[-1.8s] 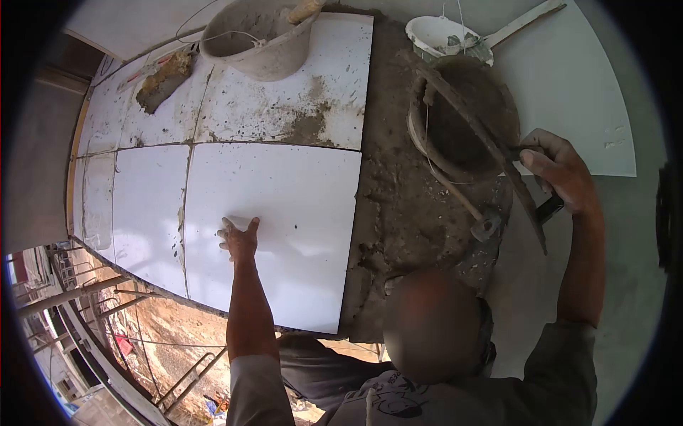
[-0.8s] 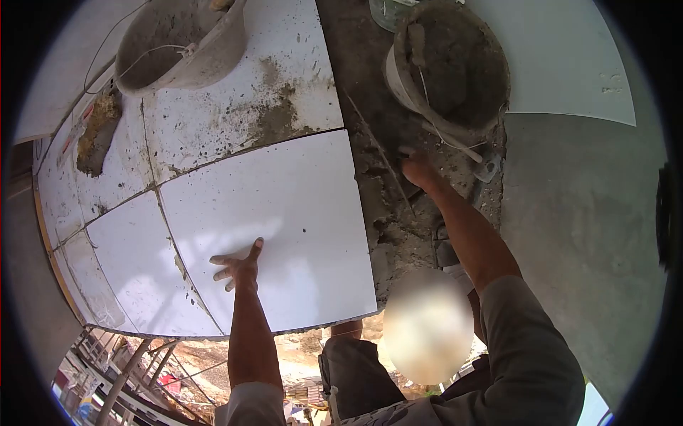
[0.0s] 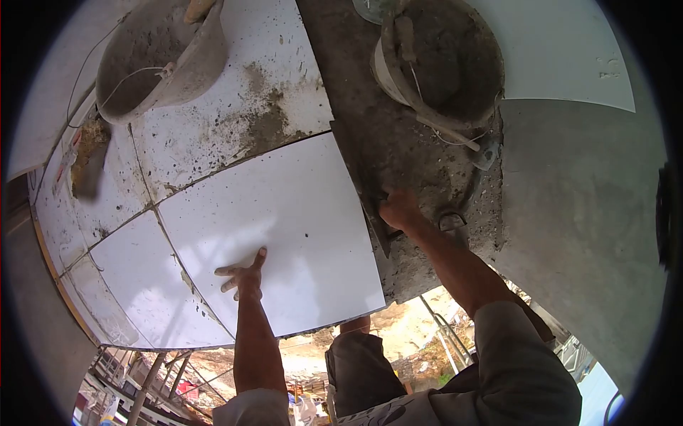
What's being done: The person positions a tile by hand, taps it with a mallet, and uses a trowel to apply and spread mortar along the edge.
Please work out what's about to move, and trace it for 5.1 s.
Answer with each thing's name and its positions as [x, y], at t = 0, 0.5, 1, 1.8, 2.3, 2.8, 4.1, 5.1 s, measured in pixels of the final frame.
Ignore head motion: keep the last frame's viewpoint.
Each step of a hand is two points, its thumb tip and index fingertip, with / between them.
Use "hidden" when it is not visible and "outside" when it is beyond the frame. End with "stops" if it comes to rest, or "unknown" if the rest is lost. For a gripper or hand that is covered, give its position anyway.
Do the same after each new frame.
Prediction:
long flat mortar trowel: [363, 189] [376, 222] [397, 162] [388, 184] [398, 231] [427, 234] [393, 217] [374, 191]
right hand: [384, 201]/[385, 190] [401, 243]/[398, 227] [411, 159]/[410, 149] [406, 192]/[398, 180] [419, 238]/[413, 223] [445, 246]/[440, 237] [405, 211]/[400, 213] [378, 186]/[380, 201]

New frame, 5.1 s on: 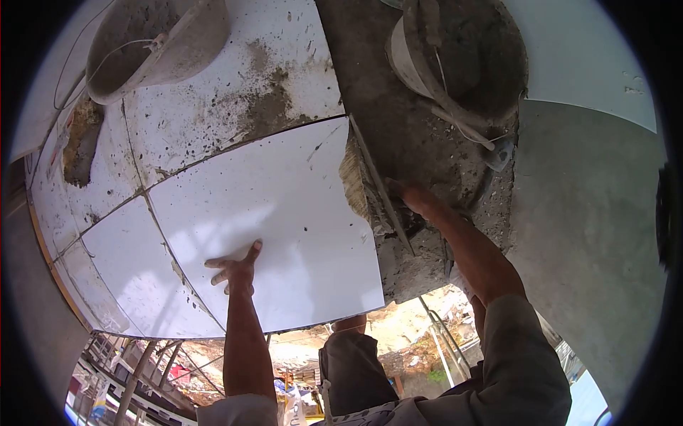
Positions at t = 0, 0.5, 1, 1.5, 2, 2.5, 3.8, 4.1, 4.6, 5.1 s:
long flat mortar trowel: [381, 185] [387, 215] [409, 173] [353, 238] [396, 185] [404, 215] [376, 209] [376, 206] [402, 227] [389, 199]
right hand: [386, 180]/[386, 195] [395, 209]/[398, 221] [417, 167]/[419, 183] [371, 251]/[379, 242] [405, 183]/[404, 194] [414, 211]/[410, 223] [382, 209]/[378, 218] [383, 206]/[379, 215] [410, 230]/[407, 229] [396, 194]/[396, 202]

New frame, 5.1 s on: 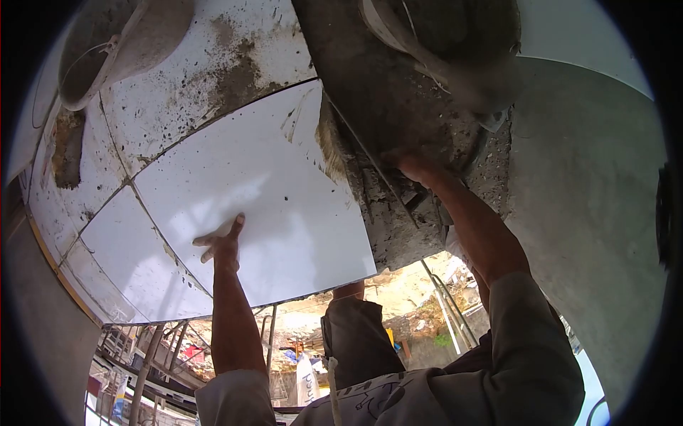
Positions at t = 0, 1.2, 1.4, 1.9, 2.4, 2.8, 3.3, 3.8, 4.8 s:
long flat mortar trowel: [374, 162] [367, 92] [347, 87] [405, 184] [368, 130] [376, 146] [394, 193] [425, 174] [401, 212]
right hand: [381, 157]/[382, 165] [395, 124]/[410, 115] [374, 102]/[386, 91] [428, 188]/[433, 178] [390, 141]/[398, 130] [412, 156]/[421, 148] [416, 196]/[420, 188] [445, 190]/[453, 186] [417, 245]/[425, 229]

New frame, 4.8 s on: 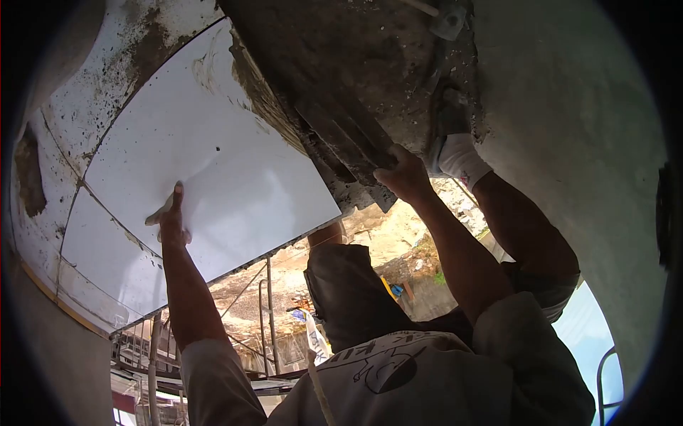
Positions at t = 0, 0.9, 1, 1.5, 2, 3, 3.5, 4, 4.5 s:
long flat mortar trowel: [350, 138] [383, 99] [375, 90] [373, 85] [315, 56] [305, 54] [325, 89] [277, 64] [283, 73]
left hand: [178, 187]/[167, 210] [176, 187]/[175, 201] [180, 187]/[168, 203] [176, 184]/[148, 225] stops
right hand: [375, 174]/[383, 155] [384, 117]/[404, 118] [377, 117]/[395, 118] [383, 116]/[401, 112] [327, 54]/[326, 43] [317, 57]/[315, 47] [343, 100]/[338, 92] [288, 71]/[286, 67] [299, 77]/[292, 65]

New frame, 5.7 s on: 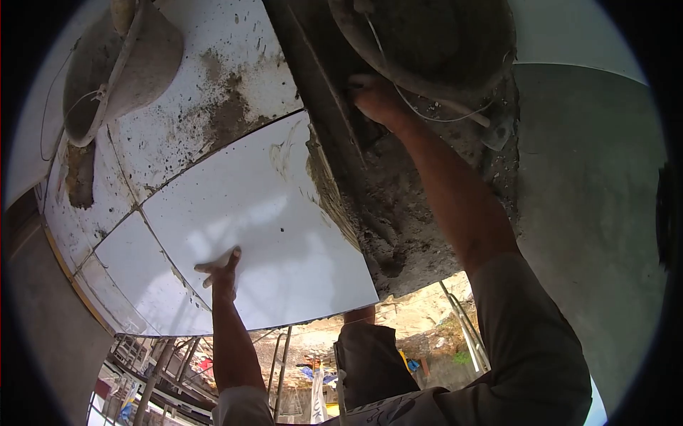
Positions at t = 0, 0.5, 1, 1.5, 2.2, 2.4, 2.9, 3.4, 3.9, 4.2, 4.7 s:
long flat mortar trowel: [331, 89] [349, 171] [378, 177] [394, 209] [418, 255] [429, 260] [380, 167] [399, 230] [389, 211] [377, 175] [391, 238]
left hand: [238, 247]/[195, 272] [238, 248]/[196, 273] [231, 252]/[204, 266] [238, 248]/[195, 273] [237, 247]/[195, 273] [237, 248]/[195, 270] [241, 269]/[200, 272] [274, 324]/[255, 330] [316, 341]/[303, 348] [316, 344]/[307, 355] [318, 343]/[311, 355]
right hand: [345, 92]/[344, 89] [369, 171]/[359, 158] [390, 186]/[385, 173] [416, 208]/[403, 199] [448, 255]/[438, 245] [463, 257]/[452, 244] [411, 202]/[422, 173] [427, 246]/[425, 231] [428, 221]/[424, 207] [418, 192]/[417, 168] [425, 246]/[417, 234]

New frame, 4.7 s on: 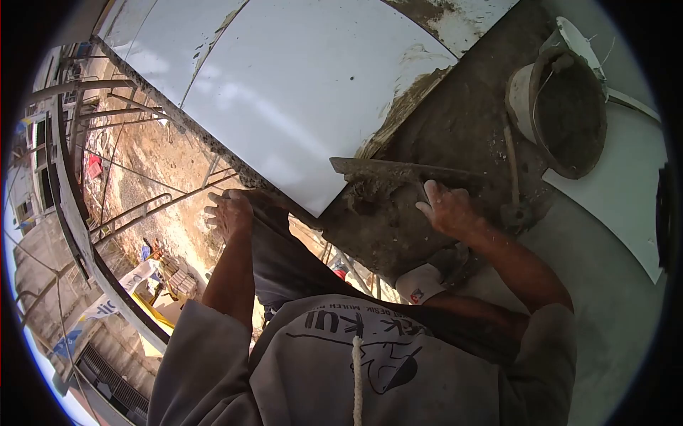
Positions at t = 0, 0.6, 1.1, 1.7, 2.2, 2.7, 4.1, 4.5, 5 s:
long flat mortar trowel: [411, 173] [413, 183] [382, 168] [378, 161] [438, 125] [405, 152] [460, 116] [465, 101] [461, 91]
left hand: [232, 191]/[209, 196] [234, 194]/[213, 203] [234, 202]/[214, 210] stops
right hand: [422, 207]/[431, 190] [438, 198]/[442, 186] [401, 174]/[394, 162] [399, 163]/[383, 146] [455, 137]/[460, 128] [425, 163]/[425, 149] [475, 133]/[478, 127] [482, 115]/[481, 109] [489, 109]/[482, 89]

